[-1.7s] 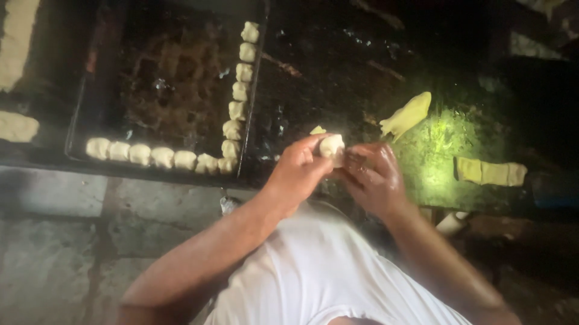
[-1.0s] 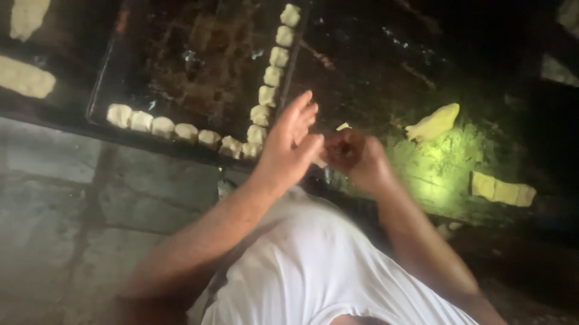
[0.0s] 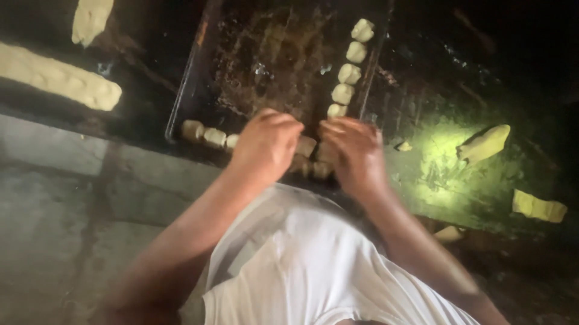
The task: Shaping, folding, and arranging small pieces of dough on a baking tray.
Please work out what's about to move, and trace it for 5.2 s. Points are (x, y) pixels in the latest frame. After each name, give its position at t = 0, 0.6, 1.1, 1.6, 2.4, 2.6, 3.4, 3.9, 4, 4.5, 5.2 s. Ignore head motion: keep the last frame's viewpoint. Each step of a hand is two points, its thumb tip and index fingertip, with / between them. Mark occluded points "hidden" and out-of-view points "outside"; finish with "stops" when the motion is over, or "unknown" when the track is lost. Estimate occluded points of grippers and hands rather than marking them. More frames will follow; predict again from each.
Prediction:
small dough piece: (306, 145) (306, 134) (295, 121) stops
small dough piece: (523, 202) (523, 202) (516, 187) (408, 154) (368, 157) (368, 147) (390, 146) (373, 133) (374, 133) (358, 128) (361, 144)
left hand: (294, 136)/(299, 126) (294, 134)/(303, 127) (305, 113)/(309, 89) (369, 163)/(371, 155) (355, 158)/(350, 150) (345, 141)/(356, 135) (368, 158)/(376, 130) (360, 140)/(363, 122) (355, 136)/(359, 120) (342, 123)/(346, 107) (355, 149)/(348, 108)
right hand: (331, 140)/(324, 134) (411, 166)/(409, 156) (521, 189)/(519, 176) (402, 170)/(395, 159) (360, 147)/(359, 134) (355, 164)/(362, 147) (376, 145)/(384, 139) (366, 157)/(372, 151) (372, 153)/(373, 147) (378, 166)/(379, 141) (360, 150)/(359, 133)

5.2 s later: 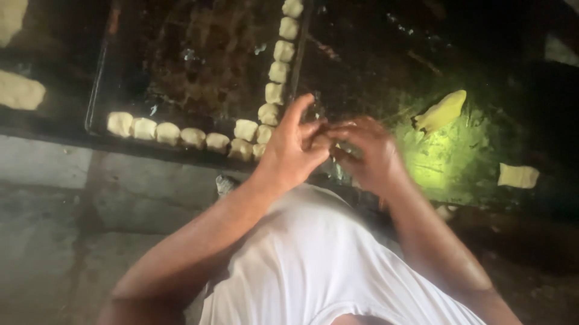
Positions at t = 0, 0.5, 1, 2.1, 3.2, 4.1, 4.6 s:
small dough piece: (326, 141) (327, 147) (249, 139) hidden (218, 113) stops
small dough piece: (511, 176) (511, 176) (511, 176) (511, 176) (346, 145) (327, 145) (333, 147)
left hand: (326, 147)/(316, 106) (221, 116)/(215, 85) (238, 127)/(235, 108) (258, 136)/(267, 120) (340, 151)/(342, 142) (340, 159)/(338, 147) (329, 141)/(336, 127)
right hand: (333, 147)/(330, 129) (330, 140)/(334, 135) (268, 142)/(272, 132) (423, 162)/(427, 149) (396, 124)/(398, 119) (341, 144)/(339, 120) (339, 166)/(348, 154)

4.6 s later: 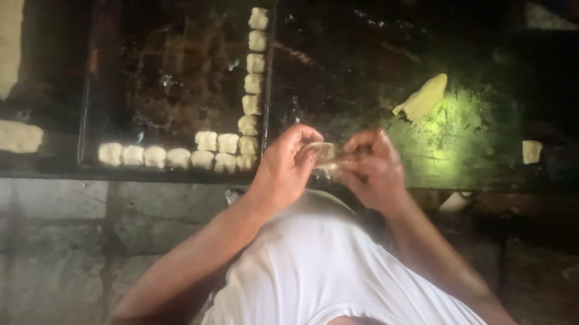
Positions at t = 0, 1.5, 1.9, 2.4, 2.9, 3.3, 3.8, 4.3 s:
small dough piece: (323, 156) (328, 153) (312, 150) (292, 145) (206, 167) (210, 148) stops
small flat dough piece: (531, 151) (531, 151) (531, 151) (531, 151) (531, 151) (531, 151) (529, 156) (452, 166)
left hand: (315, 152)/(320, 138) (325, 161)/(306, 110) (239, 141)/(229, 109) (164, 166)/(152, 147) (209, 161)/(210, 147) (205, 162)/(216, 153) (242, 130)/(247, 101) (304, 148)/(312, 126)
right hand: (332, 173)/(338, 160) (339, 155)/(335, 137) (360, 131)/(362, 118) (305, 146)/(299, 129) (258, 142)/(253, 126) (370, 133)/(366, 123) (535, 158)/(533, 147) (452, 173)/(454, 168)

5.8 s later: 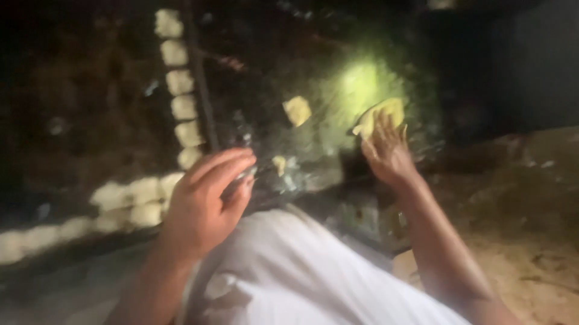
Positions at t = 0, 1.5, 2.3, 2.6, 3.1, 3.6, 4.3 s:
long yellowish dough strip: (380, 117) (362, 132) (369, 119) (358, 123) stops
blue-handled dough scraper: hidden hidden (454, 115) (456, 132) (382, 105) (369, 92) (364, 83)
left hand: (247, 180)/(248, 161) (299, 175)/(303, 158) (341, 164)/(343, 147) (338, 171)/(341, 147) (330, 171)/(335, 154) (358, 165)/(357, 142) (333, 166)/(332, 144)
right hand: (378, 132)/(376, 115) (379, 106)/(365, 109) (457, 134)/(455, 131) (448, 161)/(447, 155) (374, 129)/(382, 104) (373, 109)/(379, 92) (379, 98)/(384, 82)

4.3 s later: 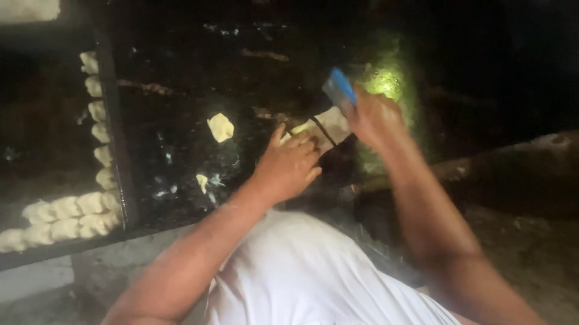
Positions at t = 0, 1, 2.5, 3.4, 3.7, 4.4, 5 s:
blue-handled dough scraper: (339, 89) (414, 108) stops
small dough piece: (304, 134) (263, 155) (245, 117) (253, 155) (249, 164) (258, 173) (255, 160)
left hand: (317, 173)/(316, 151) (241, 179)/(230, 155) (236, 121)/(237, 112) (244, 163)/(258, 155) (241, 167)/(240, 152) (231, 186)/(226, 192) (240, 184)/(224, 153)
right hand: (365, 102)/(372, 86) (272, 166)/(275, 160) (255, 159)/(240, 144) (254, 171)/(256, 157) (264, 173)/(265, 170) (277, 171)/(284, 162) (258, 159)/(253, 148)

